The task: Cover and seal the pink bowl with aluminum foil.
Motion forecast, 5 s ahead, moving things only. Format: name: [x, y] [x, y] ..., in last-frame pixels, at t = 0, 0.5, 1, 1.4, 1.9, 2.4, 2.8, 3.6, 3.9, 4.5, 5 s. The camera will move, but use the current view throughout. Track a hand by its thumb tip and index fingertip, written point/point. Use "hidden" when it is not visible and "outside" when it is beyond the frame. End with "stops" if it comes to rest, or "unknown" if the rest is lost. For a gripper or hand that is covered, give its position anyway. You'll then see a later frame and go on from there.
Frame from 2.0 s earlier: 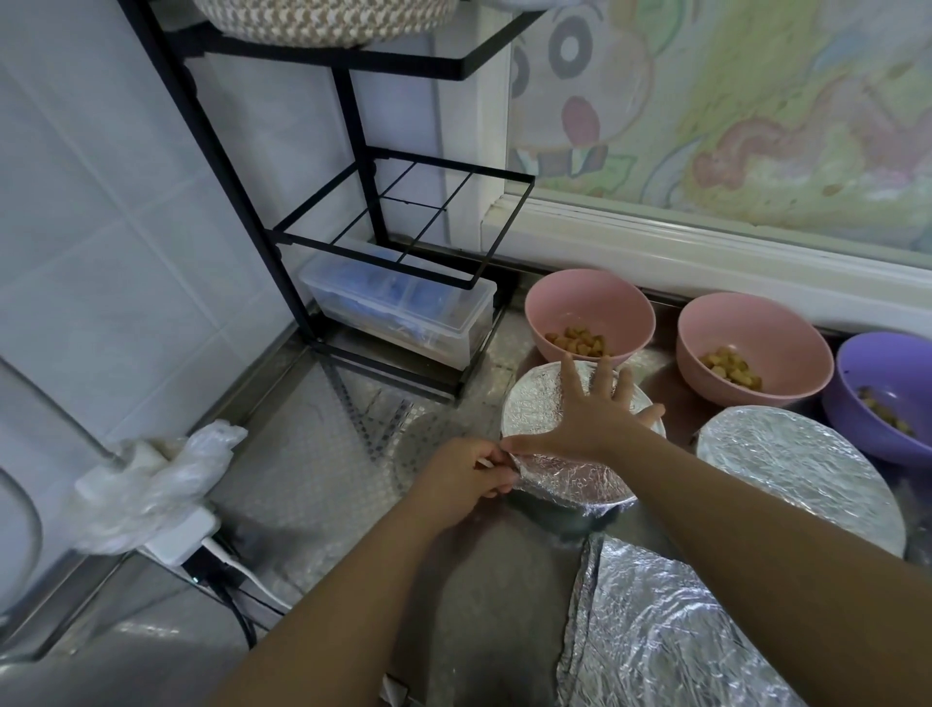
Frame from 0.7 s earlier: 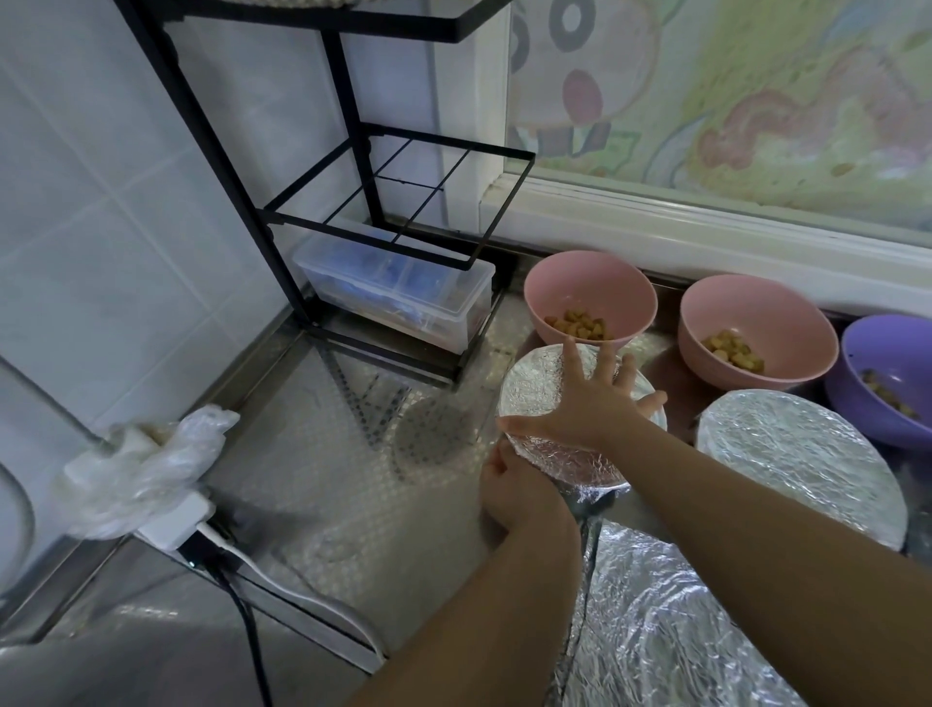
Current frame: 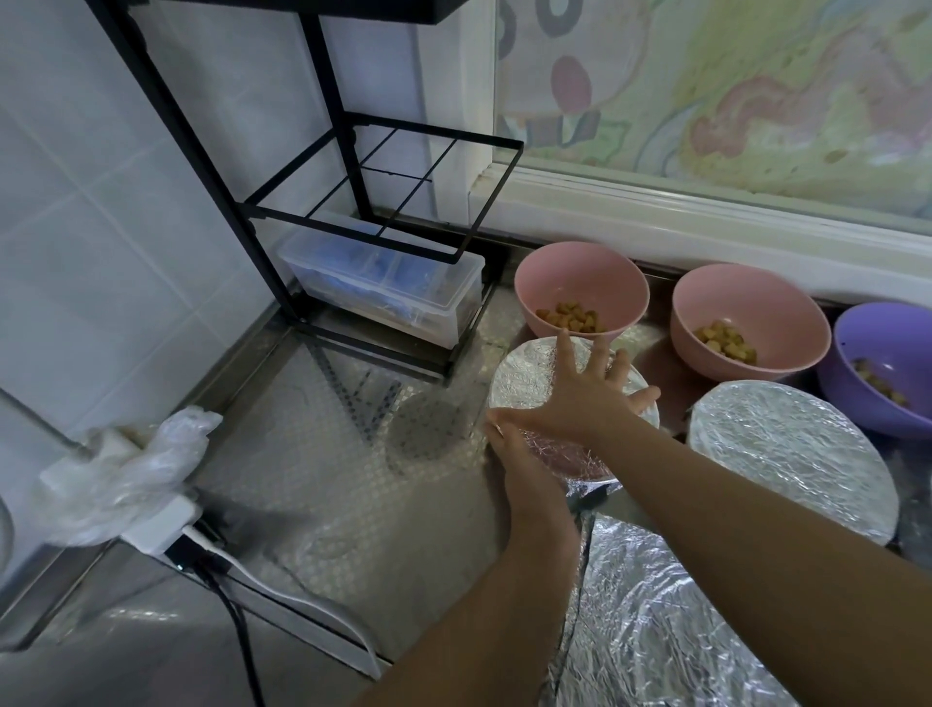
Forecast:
right hand: [488, 419]/[564, 333] [510, 391]/[583, 333] [567, 413]/[628, 354] [515, 447]/[561, 336] [513, 449]/[563, 339] [514, 450]/[562, 344] [514, 450]/[561, 343] [512, 442]/[570, 340] [523, 424]/[590, 327] [510, 439]/[569, 339] [510, 442]/[568, 341]

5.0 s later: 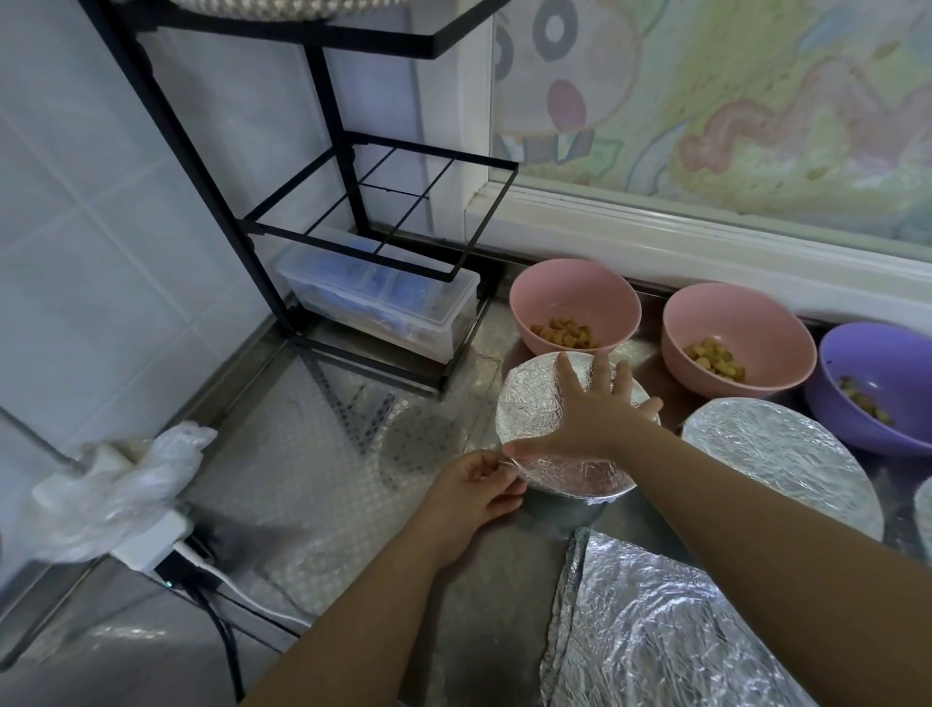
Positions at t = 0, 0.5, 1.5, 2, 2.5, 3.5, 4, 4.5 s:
left hand: [514, 477]/[518, 473] [535, 466]/[530, 473] [475, 386]/[536, 402] [511, 381]/[506, 366] [514, 373]/[528, 359] [485, 398]/[491, 371] [484, 399]/[490, 377] [476, 409]/[482, 396]
right hand: [503, 457]/[561, 357] [503, 456]/[561, 356] [500, 450]/[568, 353] [548, 517]/[563, 371] [548, 506]/[556, 388] [643, 425]/[629, 407] [637, 429]/[609, 416] [634, 430]/[604, 428]

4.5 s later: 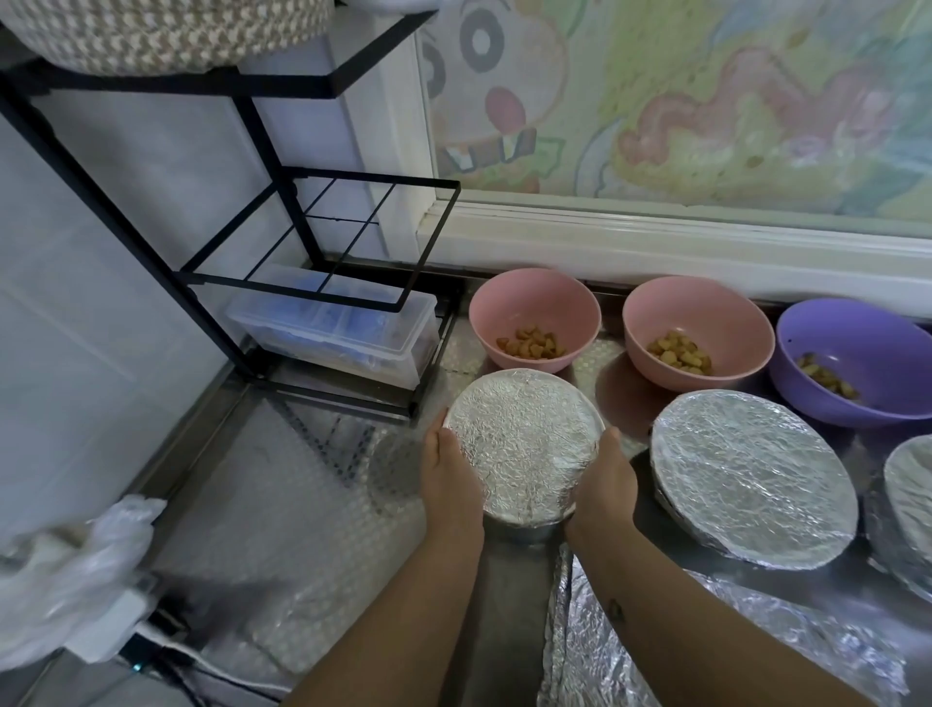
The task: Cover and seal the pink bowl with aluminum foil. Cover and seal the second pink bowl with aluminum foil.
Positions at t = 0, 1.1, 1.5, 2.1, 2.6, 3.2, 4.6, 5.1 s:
foil-covered bowl: [523, 449] [510, 434] [519, 374] [553, 325] stops
pink bowl with food: [534, 318] [541, 301] [598, 246] [636, 263] [530, 481] [545, 513] [569, 549] [569, 549]
aluminum foil sheet: [728, 634] [728, 634] [728, 634] [728, 634] [728, 634] [728, 634] outside [660, 636]
left hand: [446, 435]/[452, 420] [426, 414]/[435, 395] [450, 386]/[445, 375] [524, 376]/[525, 373] [466, 432]/[478, 428] [449, 464]/[453, 436] [588, 629]/[585, 596] [559, 523]/[569, 518]
right hand: [608, 435]/[579, 436] [571, 333]/[564, 355] [651, 307]/[623, 313] [693, 331]/[663, 324] [607, 466]/[581, 459] [619, 587]/[599, 531] [607, 599]/[580, 549] [643, 538]/[648, 508]

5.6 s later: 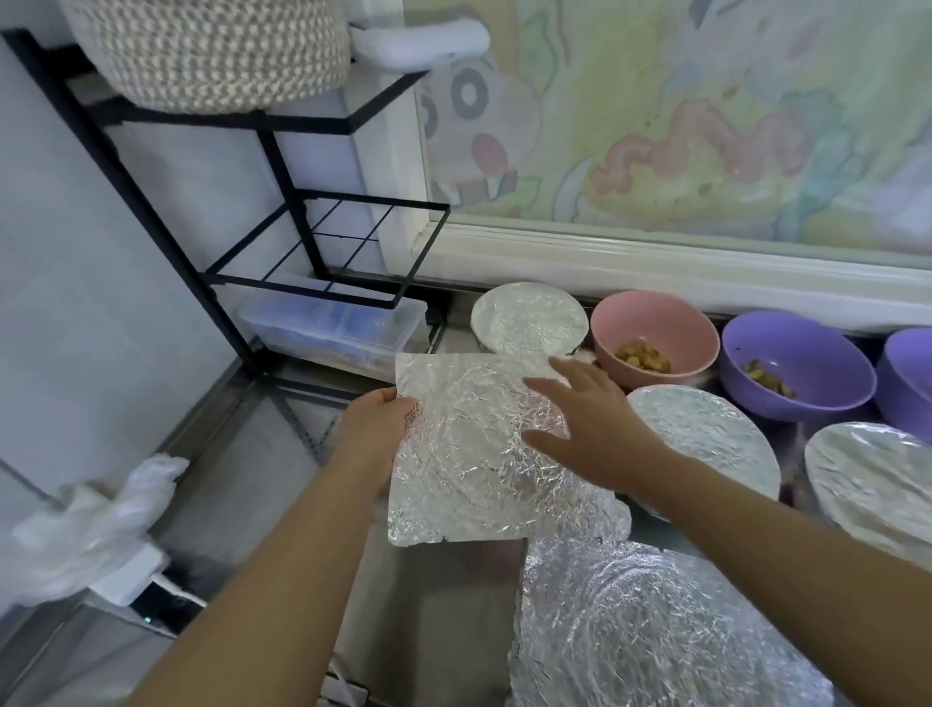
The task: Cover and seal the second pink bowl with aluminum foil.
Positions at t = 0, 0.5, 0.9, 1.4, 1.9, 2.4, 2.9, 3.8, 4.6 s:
aluminum foil sheet: [495, 449] [492, 452] [481, 467] [488, 469] [496, 476] [493, 476] [495, 484] [502, 490] [499, 491]
left hand: [420, 411]/[424, 404] [426, 409]/[425, 414] [404, 414]/[375, 386] [500, 510]/[468, 409] [495, 556]/[479, 419] [493, 557]/[482, 420] [459, 437]/[449, 391] [453, 434]/[449, 398] [448, 403]/[458, 400]
right hand: [521, 434]/[522, 376] [508, 428]/[524, 386] [485, 447]/[501, 388] [475, 521]/[480, 407] [500, 555]/[469, 418] [517, 566]/[473, 426] [480, 416]/[474, 401] [461, 400]/[456, 405] [513, 403]/[505, 408]

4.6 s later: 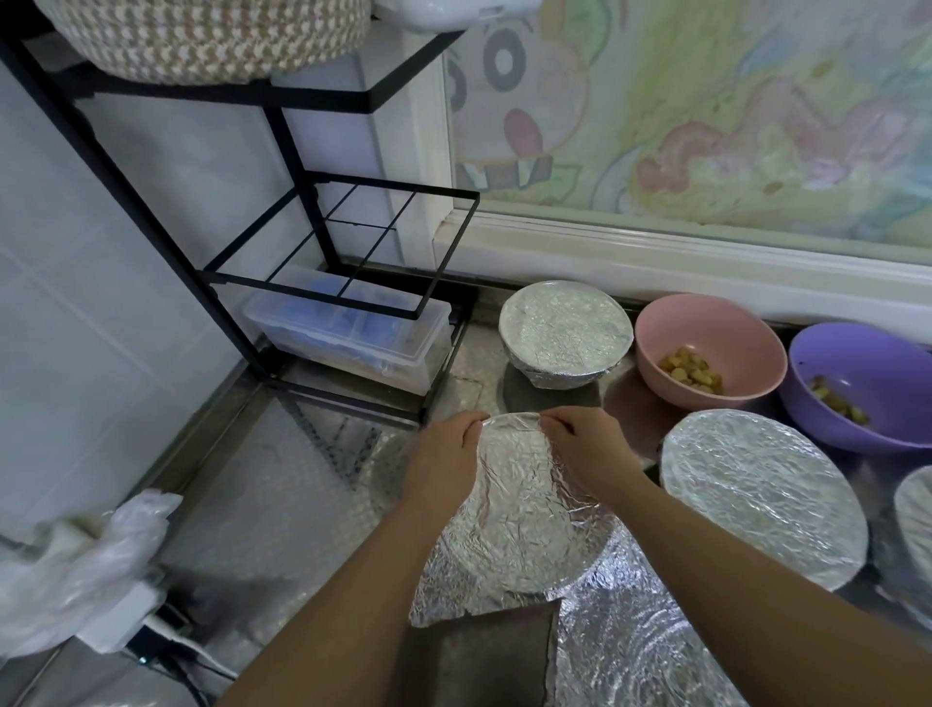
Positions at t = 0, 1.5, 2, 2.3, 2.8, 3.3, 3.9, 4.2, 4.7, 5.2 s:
left hand: [474, 421]/[484, 415] [545, 511]/[503, 436] [572, 598]/[511, 460] [566, 599]/[511, 467] [568, 597]/[507, 463] [569, 600]/[509, 464] [566, 603]/[511, 467] [568, 606]/[516, 460] [458, 481]/[456, 447] [452, 479]/[456, 453]
right hand: [546, 421]/[536, 425] [520, 434]/[512, 392] [505, 460]/[510, 409] [503, 462]/[512, 413] [554, 458]/[581, 419] [602, 489]/[593, 459] [535, 415]/[530, 431] [544, 421]/[551, 446] [585, 444]/[566, 453] [580, 444]/[560, 449]

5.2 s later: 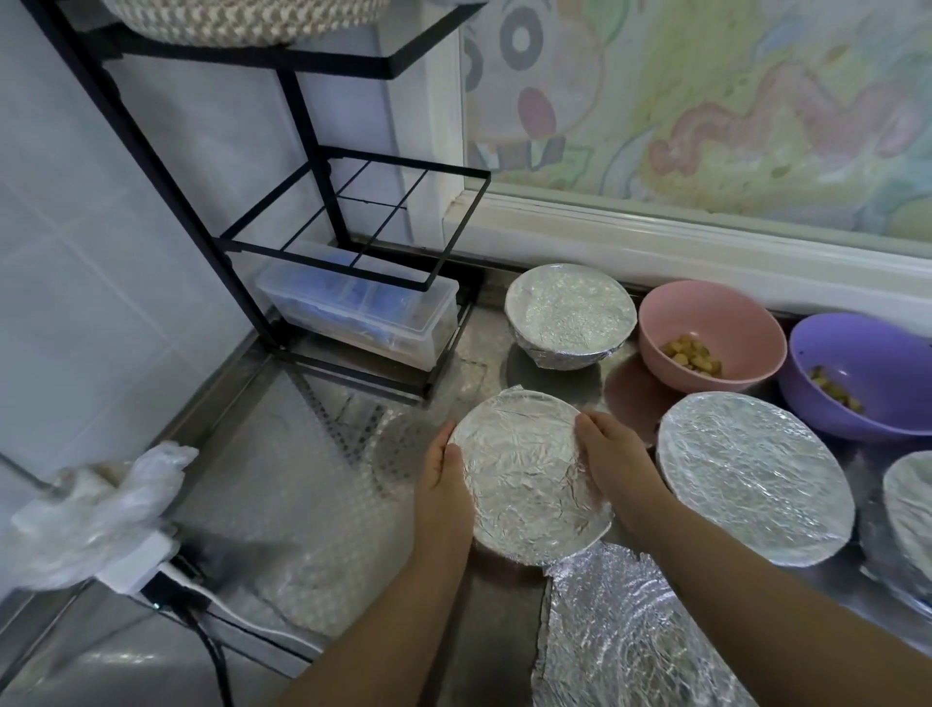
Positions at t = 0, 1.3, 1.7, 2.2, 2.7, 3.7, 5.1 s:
pink bowl with food: [529, 483] [538, 453] stops
aluminum foil sheet: [529, 477] [537, 445] [533, 445] [535, 448] stops
left hand: [454, 447]/[459, 424] [460, 402]/[452, 391] [446, 425]/[469, 453] [448, 416]/[471, 432] [438, 433]/[464, 441] [472, 512]/[481, 498] [477, 483]/[474, 447]
right hand: [580, 420]/[560, 424] [568, 388]/[567, 389] [479, 439]/[526, 360] [477, 459]/[533, 364] [463, 467]/[518, 356] [456, 480]/[500, 371] [455, 474]/[500, 371]

